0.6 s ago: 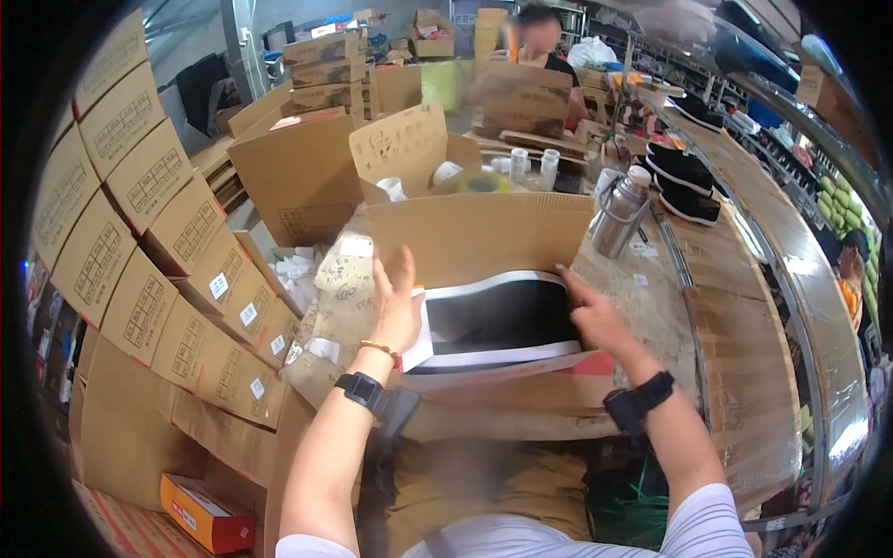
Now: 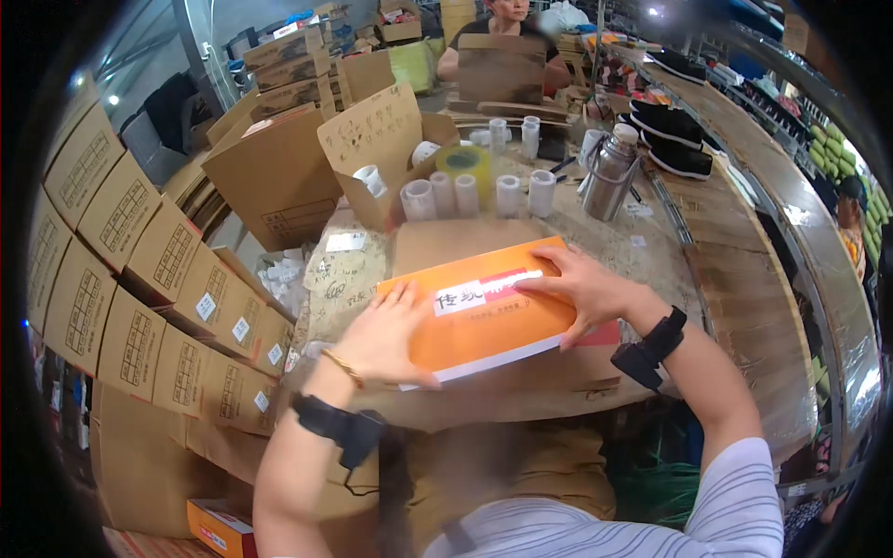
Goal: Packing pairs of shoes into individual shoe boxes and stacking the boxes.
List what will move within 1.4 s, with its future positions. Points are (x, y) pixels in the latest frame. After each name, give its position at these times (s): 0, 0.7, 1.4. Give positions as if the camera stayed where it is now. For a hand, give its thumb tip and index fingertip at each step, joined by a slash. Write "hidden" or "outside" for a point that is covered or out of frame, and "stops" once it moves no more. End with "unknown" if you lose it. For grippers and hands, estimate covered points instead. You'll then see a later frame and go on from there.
orange shoe box: (481, 310) (478, 312) (340, 487)
left hand: (427, 356)/(430, 296) (469, 382)/(461, 312) (308, 548)/(293, 509)
right hand: (564, 334)/(524, 278) (563, 304)/(553, 266) (444, 487)/(407, 413)

